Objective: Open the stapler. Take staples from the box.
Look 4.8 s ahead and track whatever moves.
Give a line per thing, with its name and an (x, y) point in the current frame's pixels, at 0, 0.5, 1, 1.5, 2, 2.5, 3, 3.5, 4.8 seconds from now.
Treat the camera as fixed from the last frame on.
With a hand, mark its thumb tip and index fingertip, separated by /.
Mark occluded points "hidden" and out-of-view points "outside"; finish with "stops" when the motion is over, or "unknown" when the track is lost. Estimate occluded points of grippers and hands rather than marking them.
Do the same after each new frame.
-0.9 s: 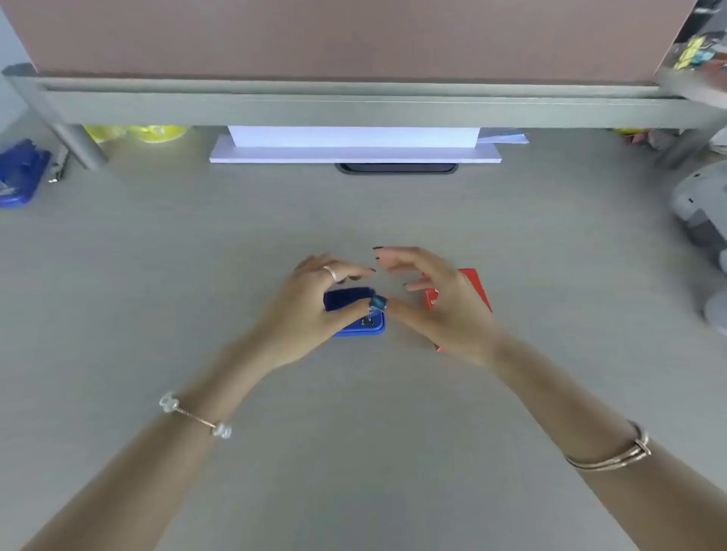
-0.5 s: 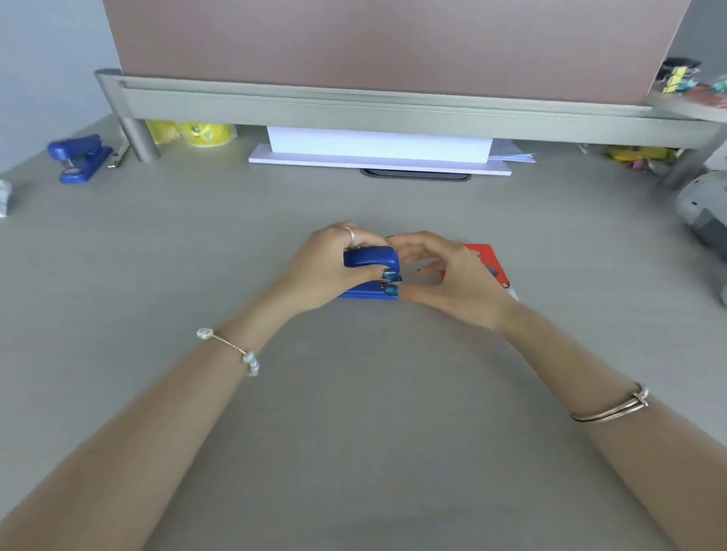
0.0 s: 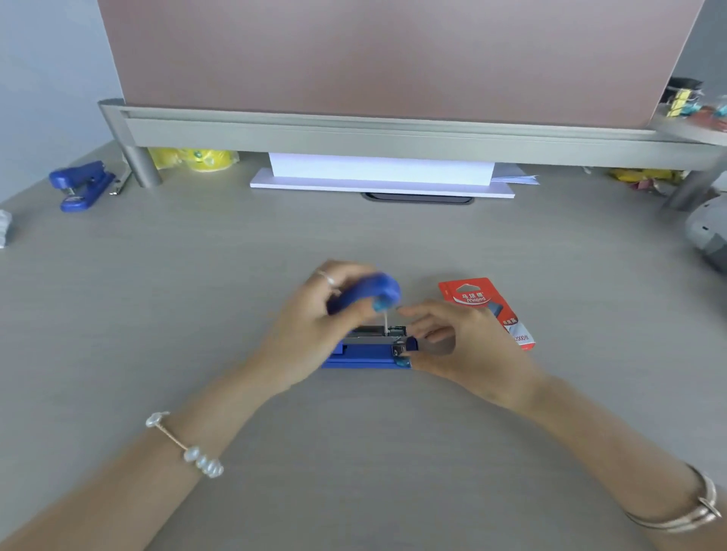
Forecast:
blue stapler: (358, 335) (317, 345) (303, 359) (309, 356) stops
red staple box: (486, 310) (486, 310) (486, 310) (474, 319) (455, 294) (448, 298) (443, 301) stops
left hand: (393, 304)/(394, 286) (217, 329)/(223, 290) (239, 371)/(249, 329) (422, 322)/(422, 290) (490, 337)/(466, 253) (478, 342)/(453, 269) (477, 340)/(447, 268) (473, 339)/(449, 270) (479, 343)/(448, 271)
right hand: (405, 357)/(393, 319) (405, 357)/(394, 327) (407, 360)/(395, 330) (455, 335)/(453, 283) (457, 283)/(437, 269) (476, 294)/(474, 249) (470, 301)/(454, 299) (454, 306)/(444, 304) (471, 299)/(467, 287)

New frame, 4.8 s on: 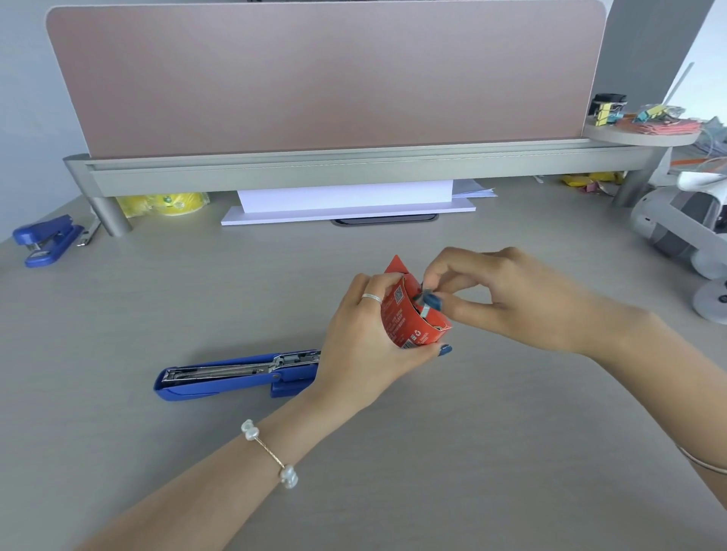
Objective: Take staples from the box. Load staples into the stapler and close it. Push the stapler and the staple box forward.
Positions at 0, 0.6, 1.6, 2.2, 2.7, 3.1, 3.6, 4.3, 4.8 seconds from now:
blue stapler: (276, 373) (276, 373) (276, 373) (284, 376) (274, 376) (272, 376) (332, 368) (336, 371) (329, 341)
red staple box: (411, 310) (423, 313) (440, 347) (440, 347) (440, 347) (440, 347) (440, 347) (440, 347) (454, 337)
small silver strip of staples: (425, 308) (438, 275) (415, 300) (342, 357) (353, 357) (353, 357) hidden hidden hidden
left hand: (451, 346)/(413, 280) (456, 341)/(430, 281) (408, 363)/(404, 303) (282, 382)/(285, 357) (228, 414)/(245, 364) (196, 349)/(214, 293) (364, 355)/(372, 324) (359, 356)/(374, 323) (316, 339)/(339, 314)
right hand: (434, 302)/(429, 290) (452, 266)/(446, 263) (428, 304)/(413, 297) (352, 355)/(344, 361) (369, 371)/(362, 366) (373, 370)/(356, 333) (375, 373)/(354, 317) (395, 388)/(372, 312) (456, 373)/(431, 319)

